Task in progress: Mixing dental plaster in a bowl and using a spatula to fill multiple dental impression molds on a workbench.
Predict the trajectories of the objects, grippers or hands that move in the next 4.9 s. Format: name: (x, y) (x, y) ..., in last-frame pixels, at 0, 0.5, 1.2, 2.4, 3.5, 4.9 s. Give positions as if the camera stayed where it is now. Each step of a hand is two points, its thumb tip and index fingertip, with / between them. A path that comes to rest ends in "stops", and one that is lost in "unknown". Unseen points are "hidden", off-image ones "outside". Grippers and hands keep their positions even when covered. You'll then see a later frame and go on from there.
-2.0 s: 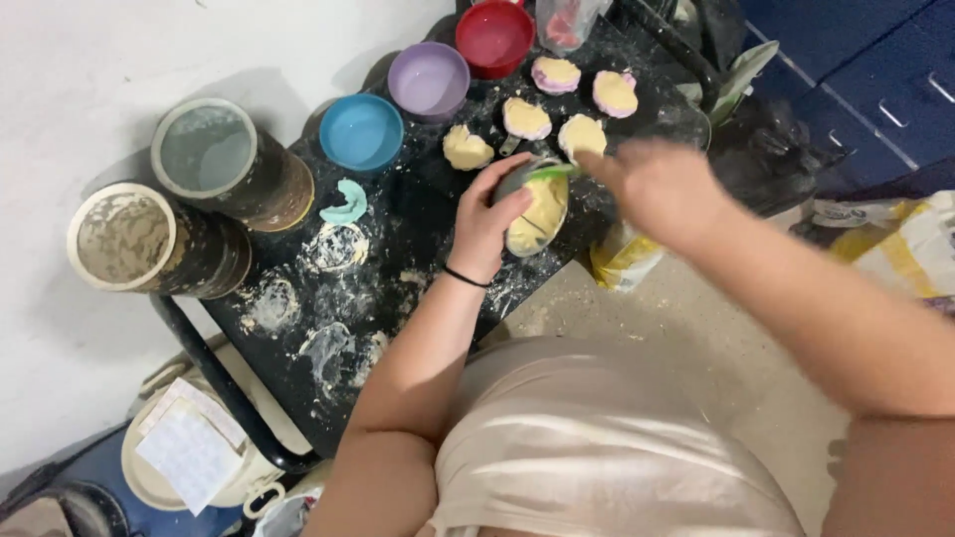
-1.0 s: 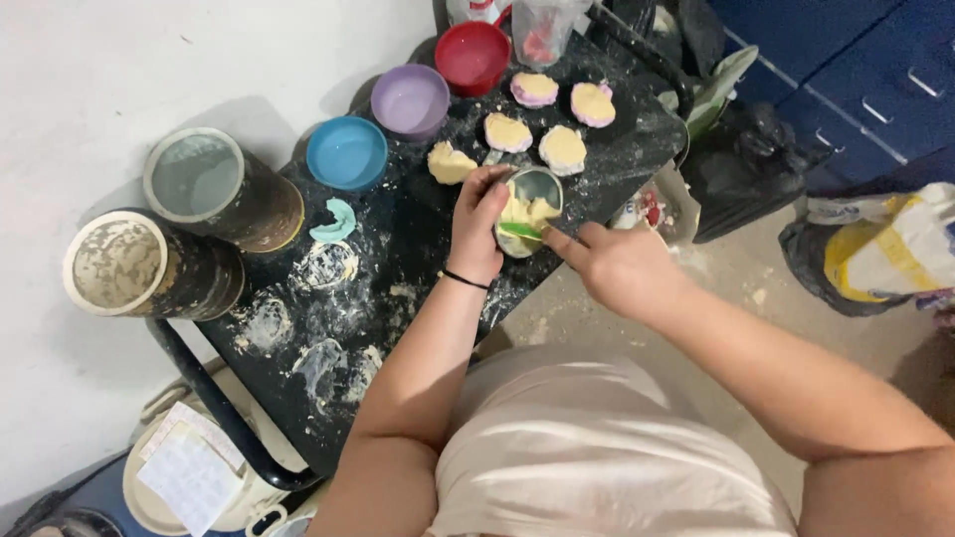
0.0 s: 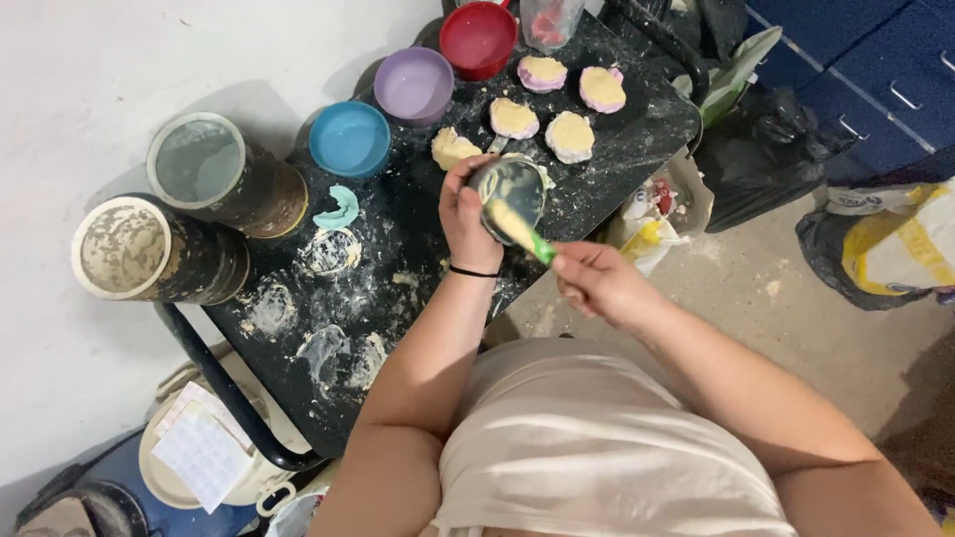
small grey mixing bowl: (509, 198) (501, 201) (498, 211) (447, 247) (450, 247) (465, 249)
green spatula: (537, 246) (574, 216) (520, 263) (548, 161) (537, 163) (549, 174)
left hand: (472, 186)/(486, 166) (461, 171)/(475, 173) (479, 217)/(474, 191) (411, 233)/(422, 224) (414, 231)/(423, 226) (430, 230)/(439, 226)
right hand: (558, 260)/(539, 245) (608, 221)/(585, 209) (537, 275)/(529, 266) (568, 181)/(564, 163) (555, 180)/(554, 171) (575, 184)/(567, 173)

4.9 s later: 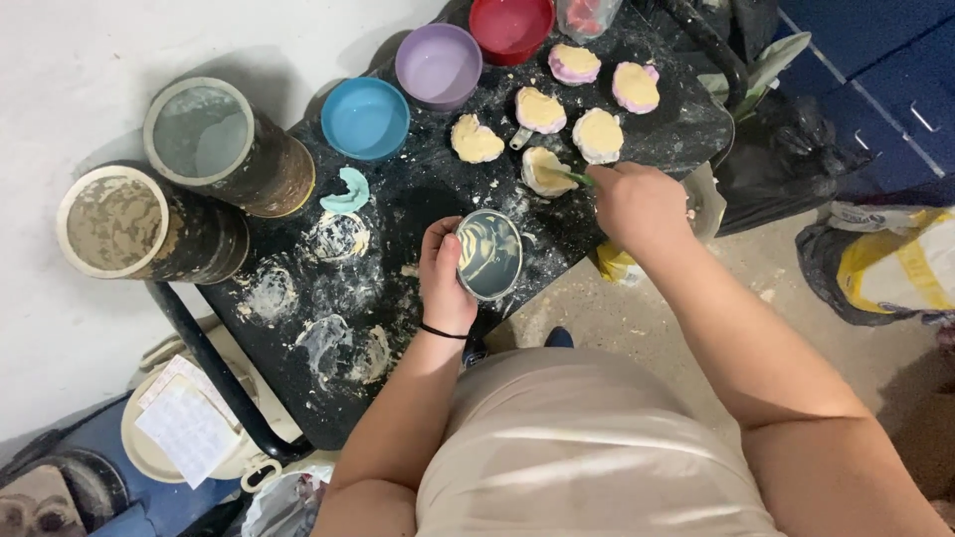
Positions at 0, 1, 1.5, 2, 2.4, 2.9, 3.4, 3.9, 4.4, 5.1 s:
small grey mixing bowl: (486, 254) (526, 237) (561, 220) (564, 207) (576, 199) (576, 197) (584, 204) (569, 215) (539, 200) (535, 214)
green spatula: (577, 178) (546, 228) (596, 186) (571, 225) (582, 208) (594, 197) (624, 177) (558, 263) (597, 221) (539, 272)
left hand: (453, 232)/(460, 226) (497, 207)/(516, 192) (534, 235)/(538, 171) (527, 189)/(544, 135) (543, 171)/(560, 146) (561, 173)/(559, 139) (577, 182)/(570, 145) (499, 235)/(541, 165) (495, 169)/(510, 158) (520, 226)/(506, 179)
right hand: (604, 191)/(595, 177) (585, 213)/(570, 215) (645, 175)/(617, 165) (627, 253)/(602, 230) (629, 249)/(606, 215) (641, 233)/(620, 196) (674, 176)/(647, 160) (567, 288)/(552, 273) (639, 233)/(616, 216) (564, 290)/(561, 310)

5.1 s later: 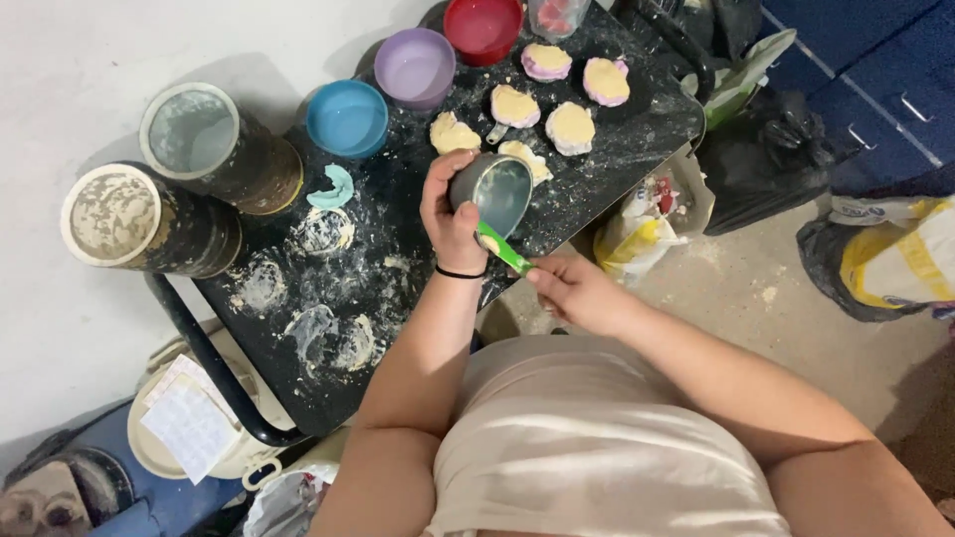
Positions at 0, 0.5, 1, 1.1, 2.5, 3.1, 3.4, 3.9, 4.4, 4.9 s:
small grey mixing bowl: (494, 194) (454, 235) (462, 247) (463, 250) (460, 252) (462, 256) (468, 253) (467, 253) (466, 256) (487, 215)
green spatula: (509, 255) (553, 166) (553, 172) (559, 163) (636, 138) (671, 125) (654, 112) (645, 119) (626, 126) (532, 220)
left hand: (477, 204)/(468, 163) (415, 219)/(427, 212) (429, 230)/(438, 221) (430, 232)/(438, 222) (419, 231)/(440, 225) (422, 236)/(441, 229) (428, 234)/(444, 227) (427, 236)/(445, 230) (427, 237)/(445, 231) (447, 184)/(468, 186)
right hand: (533, 272)/(531, 292) (574, 174)/(569, 156) (580, 178)/(569, 157) (583, 176)/(576, 154) (645, 169)/(647, 154) (677, 153)/(684, 137) (660, 137)/(667, 123) (653, 142)/(661, 125) (635, 151)/(642, 134) (574, 222)/(548, 214)

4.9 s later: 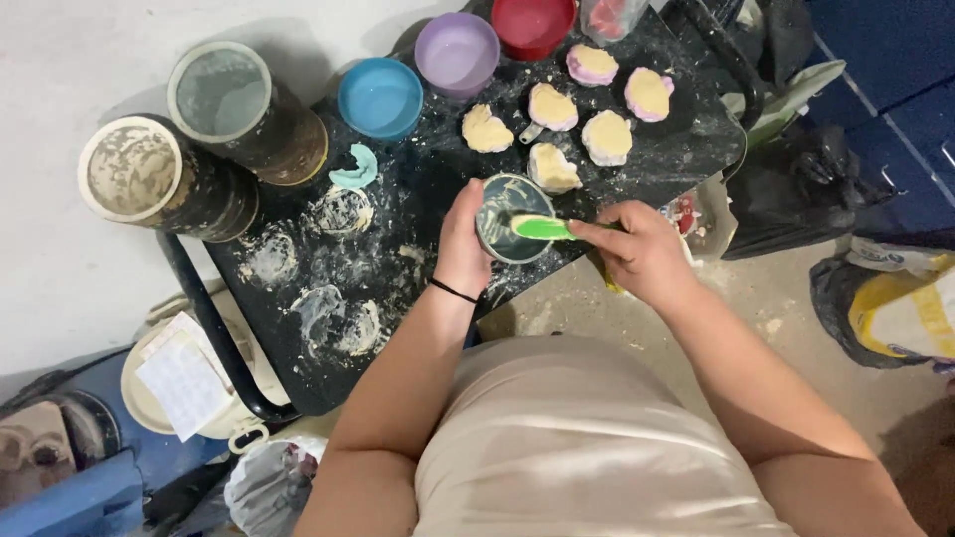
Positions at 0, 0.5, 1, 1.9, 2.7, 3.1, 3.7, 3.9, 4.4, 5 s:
small grey mixing bowl: (515, 218) (507, 214) (490, 210) (487, 240) (477, 239) (457, 240) (465, 244) stops
green spatula: (560, 228) (550, 231) (573, 212) (605, 179) (623, 104) (658, 68) (623, 52) (618, 56) (620, 68) (623, 78)
left hand: (478, 181)/(498, 185) (514, 202)/(496, 185) (469, 197)/(462, 188) (451, 217)/(459, 213) (441, 215)/(452, 209) (417, 222)/(433, 214) (425, 223)/(443, 216) stops
right hand: (602, 236)/(577, 225) (573, 261)/(568, 241) (591, 229)/(580, 223) (629, 197)/(622, 180) (634, 126)/(634, 105) (673, 83)/(668, 72) (655, 67)/(645, 54) (647, 68)/(637, 61) (636, 81)/(636, 67) (633, 99)/(641, 81)

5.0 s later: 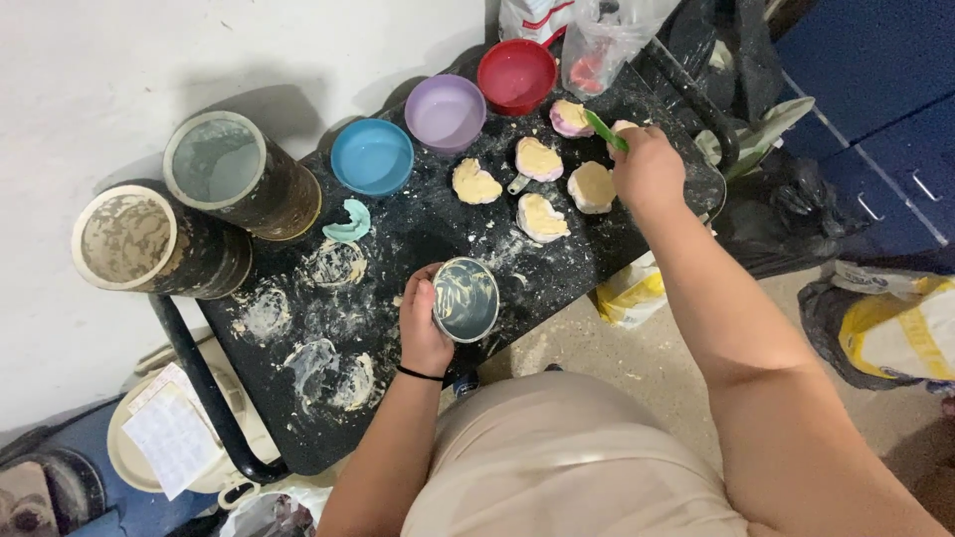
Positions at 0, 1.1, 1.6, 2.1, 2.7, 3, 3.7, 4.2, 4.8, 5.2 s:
small grey mixing bowl: (464, 300) (453, 284) (447, 301) (445, 305) (454, 306) (452, 303) (431, 298) (431, 311) (432, 301) (385, 302)
green spatula: (607, 134) (547, 267) (571, 139) (564, 143) (562, 163) (569, 188) (547, 213) (522, 199) (487, 296) (493, 256)
left hand: (423, 277)/(442, 271) (406, 264)/(441, 246) (403, 279)/(436, 266) (405, 279)/(440, 272) (412, 284)/(442, 271) (407, 283)/(438, 269) (385, 285)/(419, 268) (385, 294)/(419, 277) (389, 288)/(419, 274) (327, 298)/(369, 272)
right hand: (618, 154)/(625, 137) (588, 264)/(561, 264) (591, 155)/(580, 137) (584, 158)/(574, 139) (587, 174)/(574, 160) (598, 195)/(587, 182) (565, 232)/(559, 214) (539, 216)/(537, 200) (512, 302)/(489, 289) (504, 285)/(496, 259)

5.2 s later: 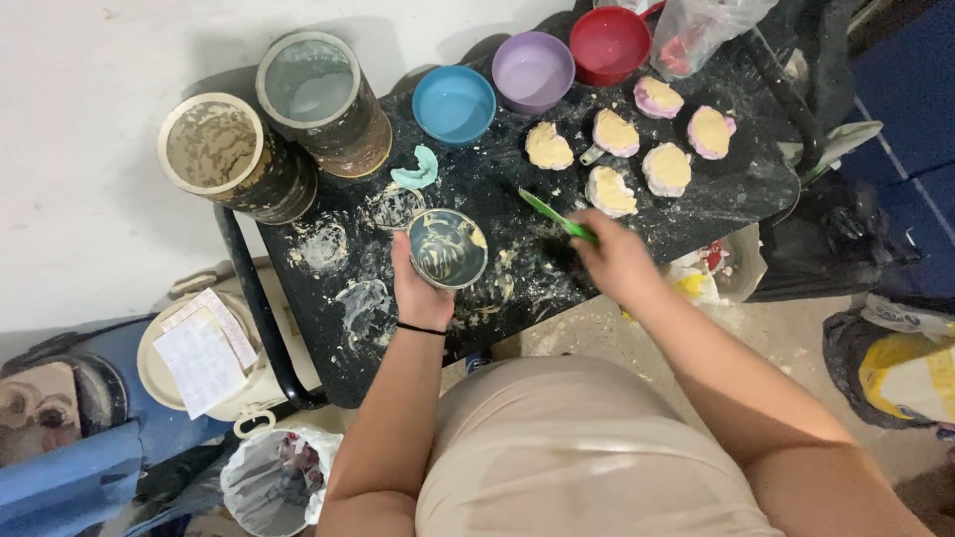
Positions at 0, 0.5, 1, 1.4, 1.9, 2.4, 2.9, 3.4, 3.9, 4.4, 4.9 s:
small grey mixing bowl: (446, 249) (459, 257) (473, 256) (482, 255) (530, 243) (582, 229) (560, 245) (559, 259) stops
green spatula: (561, 219) (529, 189) (544, 201) (569, 223) (615, 259) (581, 274) (661, 202) (646, 208) (657, 216) (650, 211) (643, 209)
left hand: (396, 234)/(432, 219) (412, 237)/(448, 223) (430, 235)/(461, 223) (440, 235)/(467, 224) (501, 213)/(515, 209) (569, 221)/(568, 194) (528, 213)/(544, 216) (533, 224)/(545, 223) stops
right hand: (568, 249)/(564, 222) (529, 214)/(534, 200) (546, 226)/(550, 211) (587, 251)/(576, 236) (642, 274)/(639, 274) (600, 303)/(594, 289) (676, 226)/(677, 210) (672, 229)/(669, 212) (674, 243)/(674, 225) (668, 239)/(666, 220) (664, 234)/(661, 214)

